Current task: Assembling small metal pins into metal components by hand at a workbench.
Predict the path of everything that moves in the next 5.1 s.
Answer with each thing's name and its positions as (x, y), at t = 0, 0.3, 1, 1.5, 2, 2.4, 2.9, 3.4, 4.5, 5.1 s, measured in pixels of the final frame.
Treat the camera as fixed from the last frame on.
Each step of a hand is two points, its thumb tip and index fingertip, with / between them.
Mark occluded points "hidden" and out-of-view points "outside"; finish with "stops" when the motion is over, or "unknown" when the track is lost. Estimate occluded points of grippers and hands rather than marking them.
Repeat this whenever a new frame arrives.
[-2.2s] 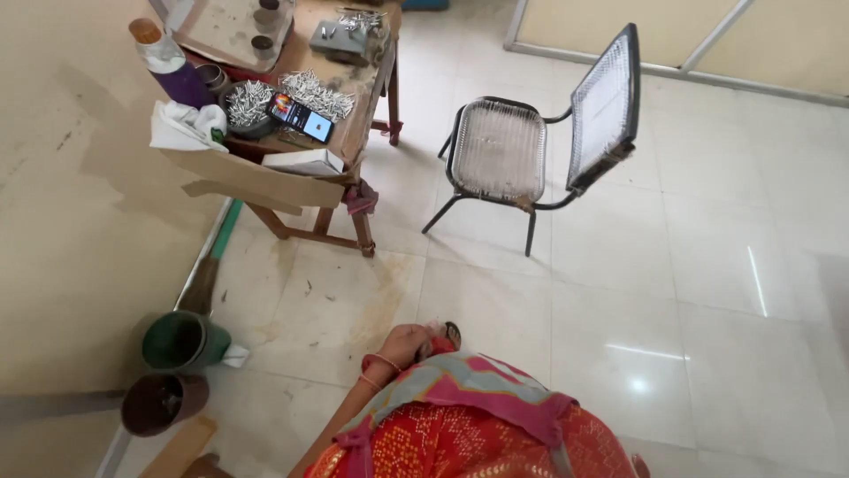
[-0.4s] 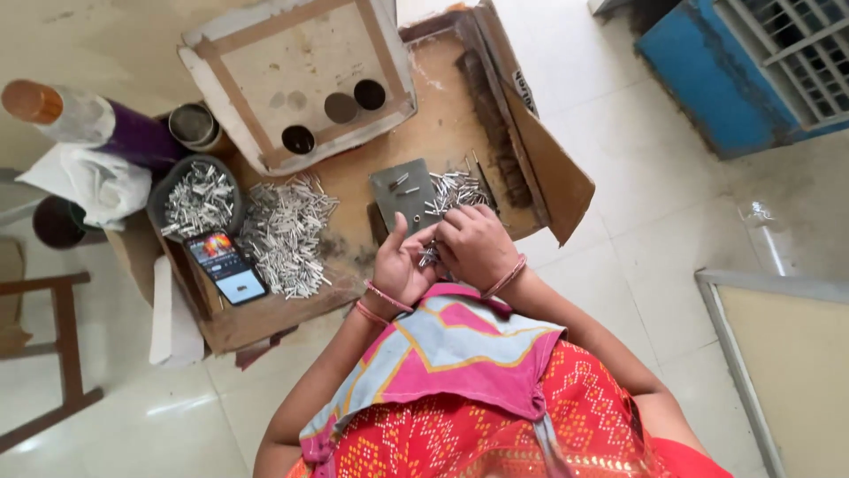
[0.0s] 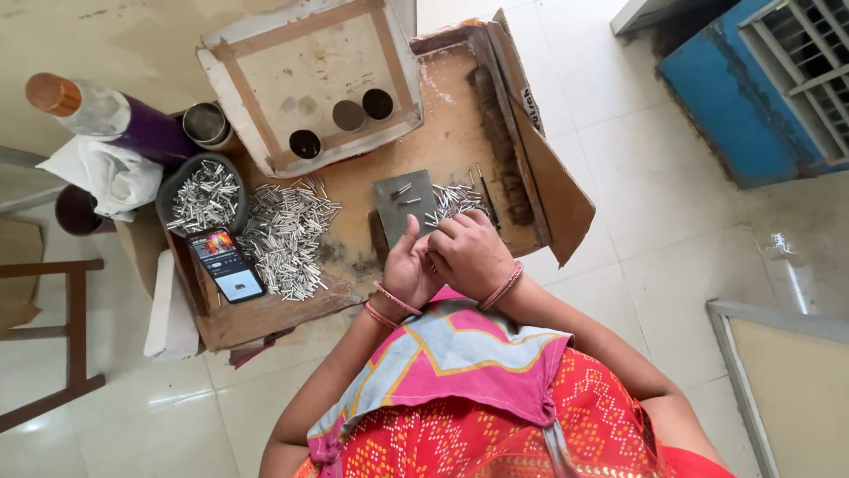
handful of small metal pins: (432, 264) (436, 259) (433, 244) (441, 240) (442, 241) (443, 246) (434, 251) (461, 238) (455, 265) (462, 272)
left hand: (409, 215)/(455, 233) (406, 214)/(458, 228) (405, 209)/(452, 215) (422, 207)/(463, 216) (427, 206)/(465, 219) (428, 211)/(465, 224) (419, 219)/(454, 228) (454, 219)/(472, 219) (460, 249)/(467, 256) (466, 257)/(474, 264)
right hand: (432, 254)/(439, 247) (439, 236)/(447, 229) (474, 172)/(477, 170) (519, 191)/(515, 175) (532, 193)/(534, 190) (533, 190)/(532, 179) (498, 178)/(498, 176) (485, 227)/(488, 216) (481, 256)/(485, 232) (483, 258)/(479, 233)

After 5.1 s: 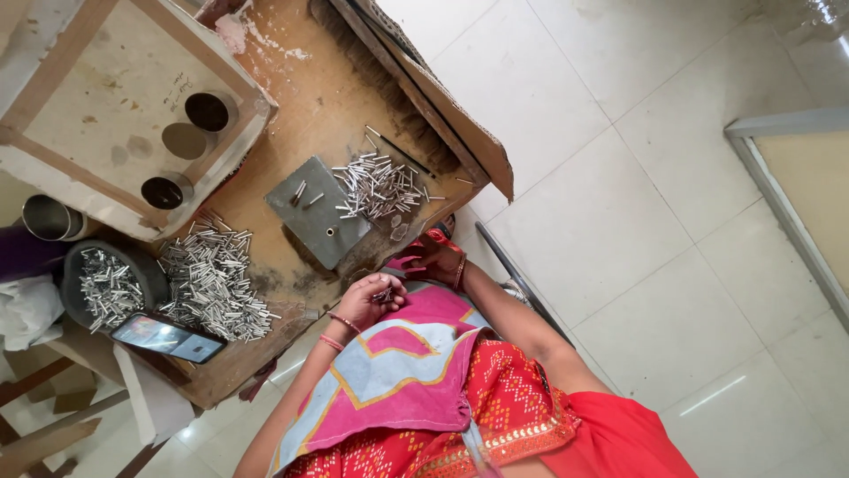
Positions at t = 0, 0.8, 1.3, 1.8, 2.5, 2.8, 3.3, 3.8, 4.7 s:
left hand: (384, 279)/(394, 283) (439, 269)/(442, 272) (421, 258)/(428, 260) (417, 255)/(417, 253) (414, 264)/(417, 258) (411, 272)/(414, 269) (391, 297)/(404, 293) (356, 369)/(363, 368) (307, 434)/(312, 433)
right hand: (416, 265)/(408, 237) (446, 308)/(436, 296) (451, 314)/(442, 308) (457, 313)/(451, 307) (458, 305)/(452, 300) (458, 302)/(453, 298) (431, 290)/(436, 263) (433, 308)/(423, 269) (474, 339)/(468, 334)

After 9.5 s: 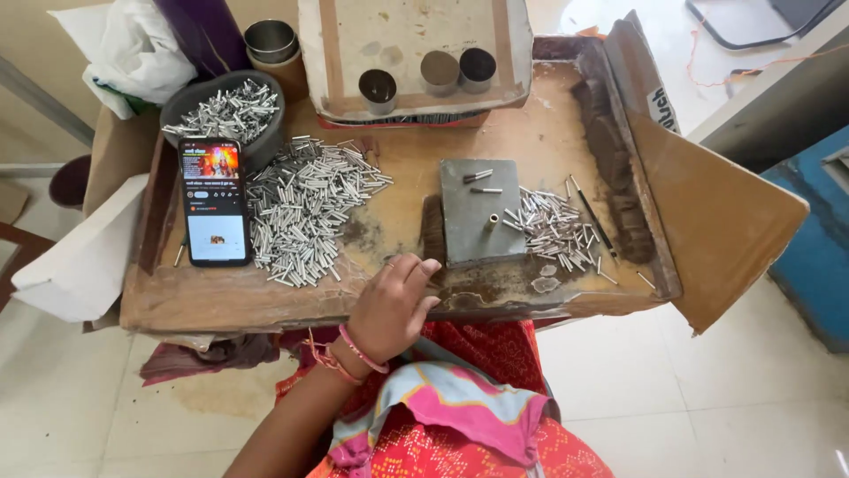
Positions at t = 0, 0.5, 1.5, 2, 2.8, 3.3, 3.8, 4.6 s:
left hand: (433, 300)/(435, 265) (428, 279)/(433, 263) (434, 217)/(429, 200) (400, 201)/(421, 203) (403, 240)/(398, 238) (421, 257)/(420, 245) (404, 273)/(395, 254) (438, 362)/(448, 338)

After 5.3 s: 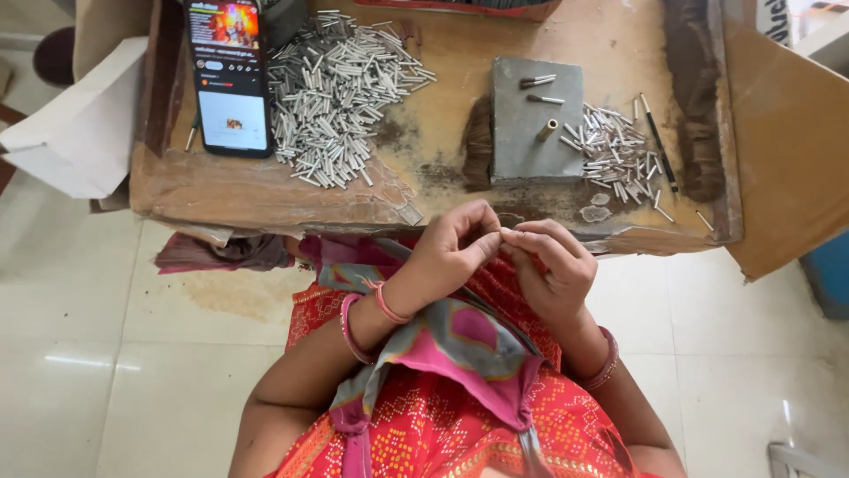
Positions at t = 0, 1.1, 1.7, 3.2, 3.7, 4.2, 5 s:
small metal pin with brown bristle tip: (501, 235) (514, 219) hidden (517, 256) (511, 259) (514, 258) (521, 263)
left hand: (499, 233)/(490, 241) (502, 221)/(510, 211) (505, 258)/(523, 234) (510, 261)/(498, 256) (505, 263)/(497, 257) (505, 260)/(500, 256) (511, 262)/(505, 267)
right hand: (510, 242)/(511, 231) (529, 217)/(522, 212) (532, 253)/(521, 235) (535, 259)/(533, 253) (522, 262)/(524, 253) (520, 257)/(519, 243) (526, 263)/(535, 253)

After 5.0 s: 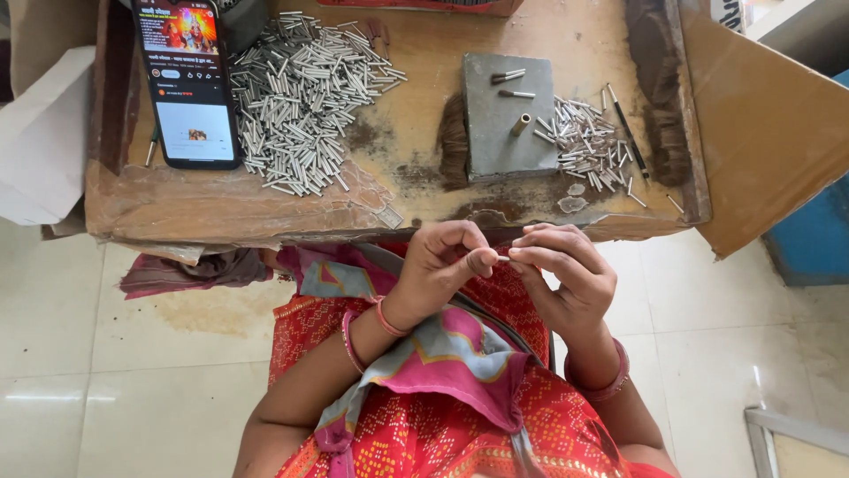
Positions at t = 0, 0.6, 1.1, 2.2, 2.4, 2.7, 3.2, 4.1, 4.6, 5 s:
small metal pin with brown bristle tip: (503, 259) (504, 243) hidden hidden hidden hidden hidden hidden (483, 235) (404, 188)
left hand: (492, 258)/(486, 263) (500, 244)/(494, 250) (467, 140)/(459, 151) (436, 133)/(430, 125) (430, 179)/(431, 165) (442, 178)/(438, 168) (453, 199)/(456, 177) (479, 248)/(483, 237) (470, 234)/(474, 227) (395, 186)/(391, 186)
right hand: (507, 258)/(516, 248) (502, 248)/(509, 241) (515, 209)/(516, 207) (452, 175)/(446, 156) (453, 181)/(449, 162) (453, 176)/(453, 167) (474, 232)/(473, 224) (495, 240)/(488, 234) (486, 233)/(493, 228) (456, 192)/(456, 179)

